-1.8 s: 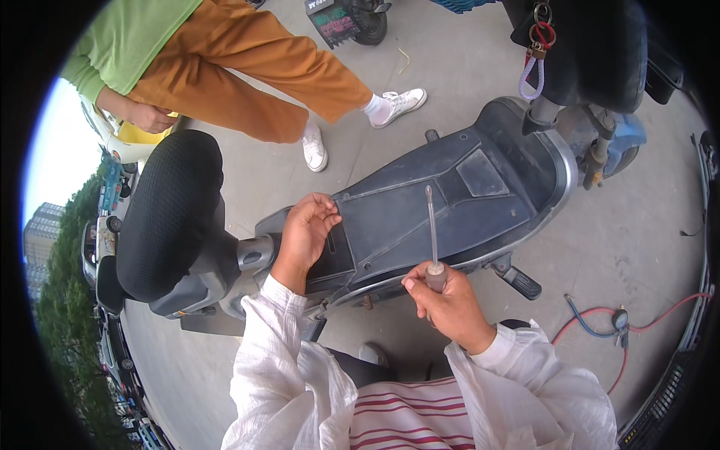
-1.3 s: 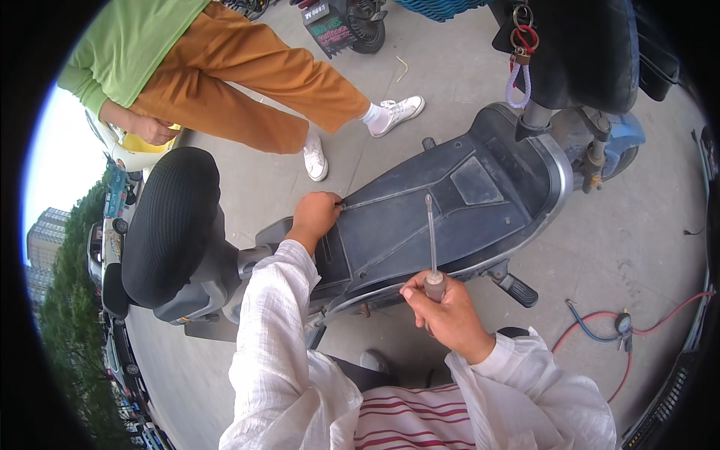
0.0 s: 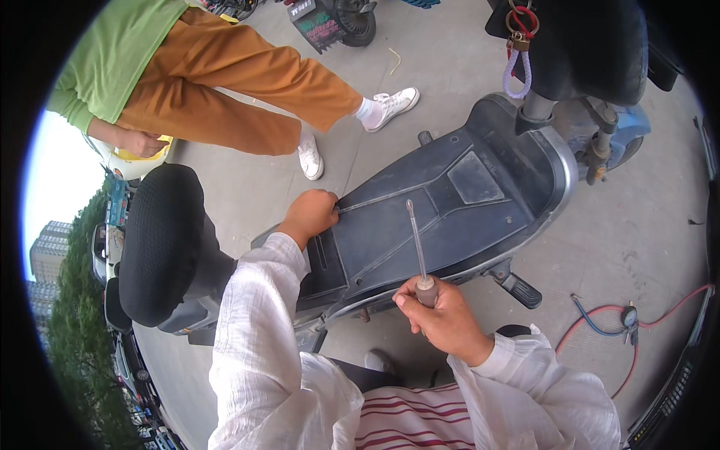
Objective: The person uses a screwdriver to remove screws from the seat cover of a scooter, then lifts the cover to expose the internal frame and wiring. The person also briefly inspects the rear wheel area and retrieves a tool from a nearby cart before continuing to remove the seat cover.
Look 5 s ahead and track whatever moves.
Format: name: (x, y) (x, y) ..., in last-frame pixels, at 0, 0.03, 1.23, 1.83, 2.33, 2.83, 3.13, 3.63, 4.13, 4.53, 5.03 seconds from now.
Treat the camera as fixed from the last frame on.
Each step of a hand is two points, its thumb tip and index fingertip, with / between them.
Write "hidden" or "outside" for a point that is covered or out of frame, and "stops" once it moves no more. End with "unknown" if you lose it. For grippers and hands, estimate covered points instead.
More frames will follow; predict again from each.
screwdriver with brown handle: (423, 272) (425, 270) (347, 212) (364, 239) (360, 233) (375, 245) (376, 257) (375, 264) (378, 266) (382, 256) (401, 231)
left hand: (333, 213)/(332, 205) (334, 212)/(332, 205) (336, 205)/(344, 199) (342, 206)/(344, 197) (339, 209)/(340, 202) (339, 208)/(337, 206) (337, 209)/(336, 205) (334, 210)/(332, 206) (332, 208)/(328, 206) (338, 199)/(342, 197) (379, 208)/(423, 220)
right hand: (401, 296)/(403, 299) (401, 296)/(403, 299) (370, 224)/(361, 212) (375, 252)/(372, 229) (371, 249)/(369, 240) (385, 263)/(385, 239) (387, 279)/(389, 252) (385, 286)/(383, 254) (388, 289)/(385, 256) (392, 281)/(390, 247) (407, 268)/(417, 243)

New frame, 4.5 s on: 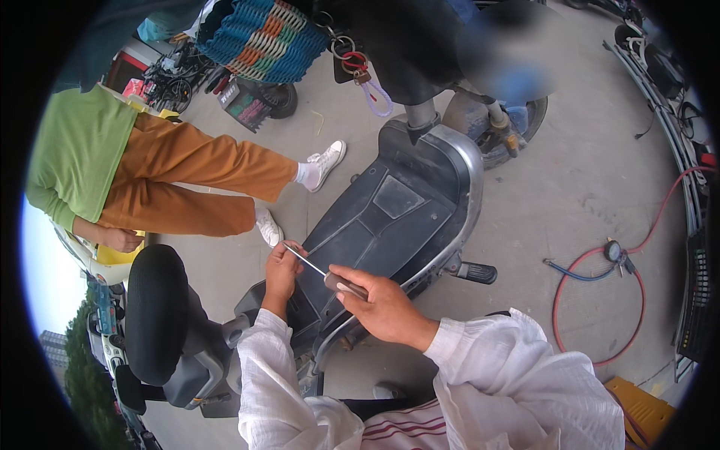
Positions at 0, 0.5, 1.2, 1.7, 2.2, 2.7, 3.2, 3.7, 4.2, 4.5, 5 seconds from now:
screwdriver with brown handle: (330, 278) (342, 256) (345, 310) (353, 314) stops
left hand: (294, 251)/(297, 249) (320, 243)/(360, 242) (350, 305)/(349, 310) (360, 313)/(355, 315) (362, 313)/(355, 313) (364, 315)/(357, 313) (359, 309)/(353, 313) stops
right hand: (343, 295)/(335, 269) (354, 282)/(358, 261) (386, 160)/(381, 161) (388, 160)/(385, 162) (387, 163)/(383, 161) (388, 167)/(387, 165) (386, 168)/(389, 165) (386, 169)/(384, 165) (386, 166)/(384, 162) (388, 166)/(385, 161) (382, 165)/(377, 163)

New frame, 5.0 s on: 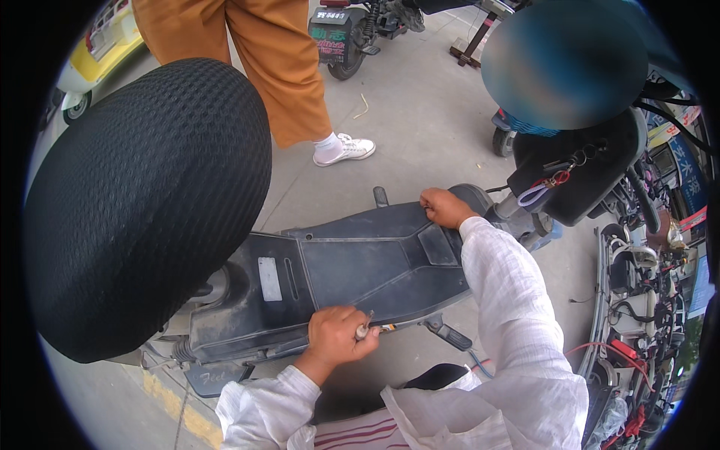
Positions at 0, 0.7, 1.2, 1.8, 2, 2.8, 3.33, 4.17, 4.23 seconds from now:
screwdriver with brown handle: (362, 330) (363, 362) (379, 305) (351, 300) (364, 299) (339, 311) (338, 294) (351, 305) (349, 311)
left hand: (368, 327)/(358, 329) (352, 332)/(388, 343) (272, 305)/(275, 306) (254, 295)/(258, 299) (255, 297)/(260, 300) (264, 296)/(268, 301) (256, 296)/(261, 301) (258, 294)/(265, 300) (262, 293)/(268, 299)
right hand: (428, 208)/(425, 203) (382, 390)/(369, 379) (424, 260)/(387, 283) (340, 287)/(347, 283) (323, 289)/(337, 288) (329, 276)/(337, 300) (318, 283)/(319, 297) (324, 276)/(329, 294) (316, 305)/(326, 320)

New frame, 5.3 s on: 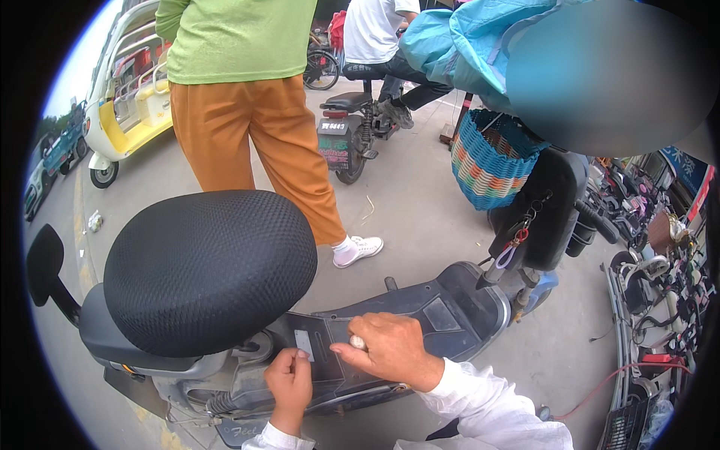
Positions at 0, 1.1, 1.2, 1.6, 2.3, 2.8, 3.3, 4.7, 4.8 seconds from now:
screwdriver with brown handle: (357, 342) (368, 349) (371, 348) (371, 347) (373, 347) (371, 348) (367, 351) (368, 342) (375, 341)
left hand: (303, 351)/(305, 355) (313, 349)/(317, 354) (312, 348)/(315, 353) (311, 347)/(315, 350) (402, 418)/(394, 418) (350, 441)/(351, 439) (353, 446)/(350, 444) (263, 359)/(255, 352) (266, 358)/(258, 352)
right hand: (332, 350)/(359, 340) (369, 357)/(372, 341) (367, 355)/(374, 341) (374, 348)/(372, 332) (368, 322)/(377, 315) (360, 331)/(373, 319) (366, 344)/(365, 331) (353, 316)/(369, 315) (371, 324)/(383, 317)

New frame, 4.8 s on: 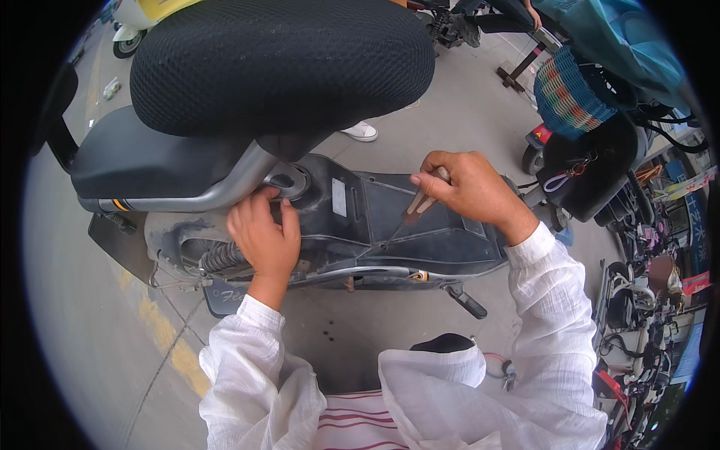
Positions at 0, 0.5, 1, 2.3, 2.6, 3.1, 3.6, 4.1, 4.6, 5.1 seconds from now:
screwdriver with brown handle: (419, 205) (420, 203) (423, 204) (401, 148) (403, 138) (401, 134) (386, 140) (394, 145) (394, 143) (384, 141)
left hand: (283, 202)/(274, 194) (287, 208)/(276, 195) (286, 205)/(275, 194) (273, 206)/(273, 204) (275, 207)/(275, 203) (276, 208)/(275, 203) (278, 207)/(275, 201) (281, 207)/(279, 200) (277, 211)/(274, 203) (397, 114)/(404, 105)
right hand: (422, 183)/(433, 182) (431, 203)/(427, 186) (436, 202)/(430, 184) (431, 98)/(417, 121) (414, 93)/(405, 118) (402, 86)/(408, 111) (383, 86)/(382, 111) (418, 91)/(408, 113) (394, 110)/(413, 120) (382, 132)/(389, 121)

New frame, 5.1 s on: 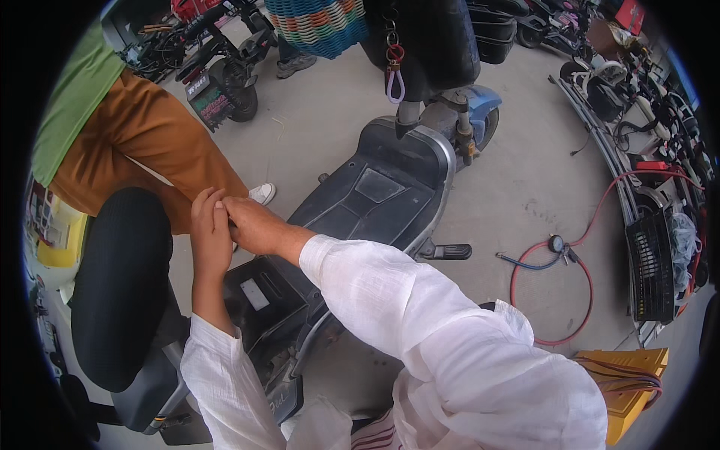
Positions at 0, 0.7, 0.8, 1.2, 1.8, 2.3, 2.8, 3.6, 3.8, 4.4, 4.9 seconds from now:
screwdriver with brown handle: (233, 231) (207, 230) (206, 229) (221, 226) (229, 235) (249, 230) (257, 172) (263, 161) (265, 156) (270, 162) (256, 197)
left hand: (217, 207)/(218, 189) (193, 199)/(190, 201) (198, 196)/(191, 205) (206, 195)/(193, 205) (222, 195)/(205, 209) (265, 252)/(250, 240) (347, 422)/(344, 405) (355, 411)/(350, 394) (353, 408)/(347, 391) (358, 400)/(340, 389) (311, 365)/(303, 358)
right hand: (224, 229)/(222, 213) (427, 79)/(418, 87) (442, 76)/(433, 84) (479, 68)/(464, 72) (355, 108)/(332, 104) (224, 210)/(239, 200) (232, 161)/(238, 154) (220, 155)/(241, 162) (215, 150)/(245, 156) (229, 147)/(254, 146) (226, 181)/(248, 170)

